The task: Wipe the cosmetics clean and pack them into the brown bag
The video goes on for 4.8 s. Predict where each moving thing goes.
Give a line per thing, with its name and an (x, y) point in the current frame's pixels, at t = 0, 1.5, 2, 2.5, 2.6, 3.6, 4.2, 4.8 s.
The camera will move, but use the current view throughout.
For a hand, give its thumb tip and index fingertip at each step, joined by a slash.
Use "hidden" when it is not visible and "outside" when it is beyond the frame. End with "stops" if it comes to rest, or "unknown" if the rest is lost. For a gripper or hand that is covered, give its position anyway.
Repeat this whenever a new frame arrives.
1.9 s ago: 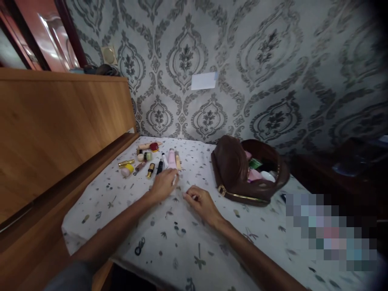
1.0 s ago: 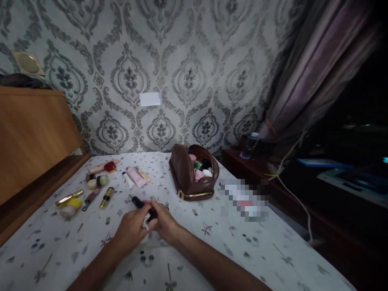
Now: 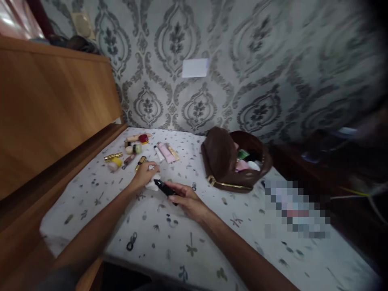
black cosmetic tube with silver cap: (166, 189) (173, 166) (169, 167) (206, 169) (208, 168) (287, 132) (251, 141) hidden
white wipe: (153, 181) (166, 198) (163, 197) (187, 185) (189, 186) (231, 151) (228, 150) (227, 151)
left hand: (161, 167)/(158, 172) (179, 179)/(176, 179) (172, 171)/(171, 173) (199, 168)/(197, 172) (202, 166)/(200, 171) (241, 147)/(239, 146) (235, 148)/(237, 146) (235, 148)/(239, 145)
right hand: (168, 199)/(164, 183) (170, 186)/(171, 191) (175, 183)/(175, 189) (226, 176)/(218, 185) (229, 175)/(222, 183) (302, 131)/(294, 136) (250, 138)/(252, 145) (241, 144)/(241, 150)

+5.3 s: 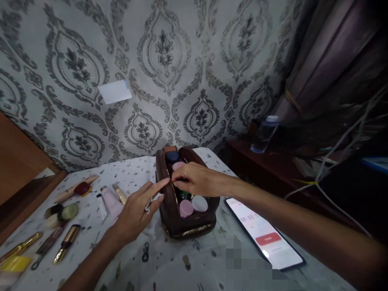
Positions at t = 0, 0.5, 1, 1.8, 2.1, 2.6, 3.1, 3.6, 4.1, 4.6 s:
white wipe: (152, 201) (129, 227) (98, 191) (105, 199) (95, 214) (78, 240) (49, 290) (128, 282) (102, 280) (103, 287)
pink cosmetic tube with silver cap: (112, 202) (112, 202) (112, 202) (115, 210) (113, 218) (106, 244) (97, 271) (121, 227) (96, 249) (106, 255)
left hand: (162, 195)/(169, 181) (137, 221)/(142, 213) (102, 187)/(100, 183) (108, 192)/(108, 193) (101, 201)/(101, 203) (86, 223)/(89, 226) (76, 226)/(75, 248) (133, 237)/(130, 237) (102, 239)/(106, 240) (98, 241)/(99, 234)
right hand: (177, 183)/(181, 191) (173, 180)/(167, 175) (174, 173)/(169, 170) (137, 275)/(120, 269) (121, 278)/(124, 237) (124, 275)/(125, 232) (110, 281)/(123, 277) (125, 252)/(129, 257) (122, 272)/(111, 256) (112, 282)/(116, 252)

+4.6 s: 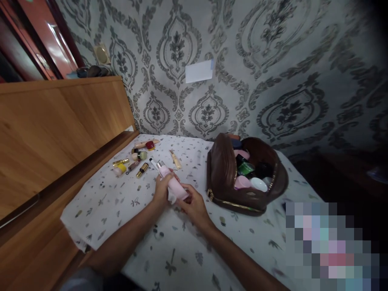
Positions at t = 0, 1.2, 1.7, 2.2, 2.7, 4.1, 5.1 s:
white wipe: (172, 196) (178, 199) (162, 185) (172, 179) (185, 171) (219, 140) (221, 140)
pink cosmetic tube with silver cap: (173, 184) (172, 178) (169, 186) (180, 185) (218, 164) (232, 136) (235, 143)
left hand: (174, 172)/(171, 171) (180, 175)/(178, 184) (165, 168)/(160, 167) unknown
right hand: (175, 198)/(177, 187) (178, 196)/(178, 189) (177, 202)/(183, 205) (188, 187)/(184, 184) (225, 163)/(215, 162) (231, 136)/(229, 138) (241, 146)/(228, 148)

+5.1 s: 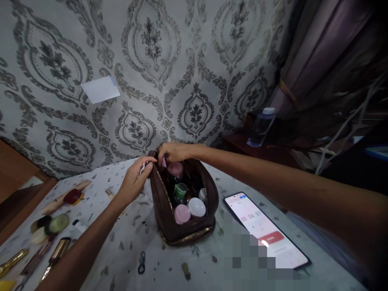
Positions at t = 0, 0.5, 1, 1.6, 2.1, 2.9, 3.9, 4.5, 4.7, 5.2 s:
white wipe: (143, 168) (136, 170) (138, 170) (139, 170) (143, 171) (141, 172) (142, 174) (145, 173) (144, 173) (146, 181)
left hand: (152, 163)/(157, 162) (147, 164)/(152, 164) (146, 164)/(152, 163) (147, 165)/(153, 162) (153, 165)/(160, 160) (151, 167)/(158, 160) (152, 167)/(156, 158) (152, 168)/(152, 159) (152, 169)/(152, 159) (149, 179)/(153, 164)
right hand: (170, 161)/(159, 167) (162, 158)/(157, 159) (163, 161)/(157, 166) (161, 160)/(165, 164) (167, 161)/(166, 160) (169, 181)/(179, 180) (164, 163)/(162, 164) (167, 164)/(163, 160) (168, 163)/(163, 159) (166, 176)/(171, 174)

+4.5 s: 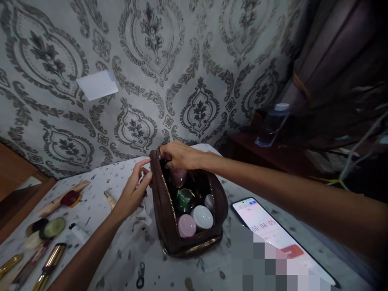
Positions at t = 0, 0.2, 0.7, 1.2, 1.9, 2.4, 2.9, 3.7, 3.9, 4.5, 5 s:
white wipe: (143, 176) (143, 176) (144, 186) (171, 252) (172, 253) (173, 252) (149, 255) (145, 263) (148, 250) (149, 241) (148, 231)
green bottle: (184, 199) (184, 199) (184, 199) (180, 197) (170, 176) (170, 173) (170, 176) (165, 173) stops
small bottle with light pink cap: (187, 226) (187, 226) (187, 226) (187, 226) (187, 226) (187, 226) (187, 226) (184, 223) (183, 226) (174, 189) (172, 186)
left hand: (151, 171)/(151, 160) (151, 172)/(151, 161) (148, 184)/(152, 166) (166, 229)/(184, 219) (174, 229)/(187, 220) (180, 230)/(187, 219) (159, 237)/(166, 219) (156, 243)/(164, 218) (161, 231)/(168, 205) (159, 227)/(171, 202) (161, 218)/(171, 204)
right hand: (168, 166)/(163, 161) (169, 165)/(164, 161) (167, 182)/(172, 178) (184, 201)/(180, 201) (170, 174)/(163, 173) (173, 180)/(167, 175) (176, 181)/(163, 170) (184, 230)/(186, 232) (184, 229)/(176, 225) (175, 197)/(174, 195) (174, 191)/(172, 193)

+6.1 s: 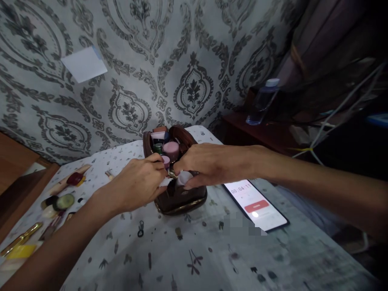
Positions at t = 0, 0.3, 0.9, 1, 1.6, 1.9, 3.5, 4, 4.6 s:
white wipe: (165, 182) (164, 181) (162, 181) (158, 183) (168, 228) (170, 229) (98, 260) (105, 247) outside
bottle with white cap: (185, 178) (184, 179) (172, 169) (171, 168) (168, 170) (170, 168) (168, 172) (178, 174) hidden
left hand: (165, 184)/(163, 180) (166, 183)/(163, 181) (167, 179)/(163, 179) (164, 176)/(165, 175) (168, 208)/(184, 198) (168, 209)/(183, 199) (90, 270)/(101, 254) (98, 266)/(106, 250) outside/(15, 252)
right hand: (188, 186)/(181, 182) (186, 185)/(179, 185) (173, 175)/(168, 169) (170, 173)/(166, 165) (171, 174)/(164, 170) (174, 174)/(165, 172) (169, 180)/(159, 174) (181, 178)/(164, 168) unknown

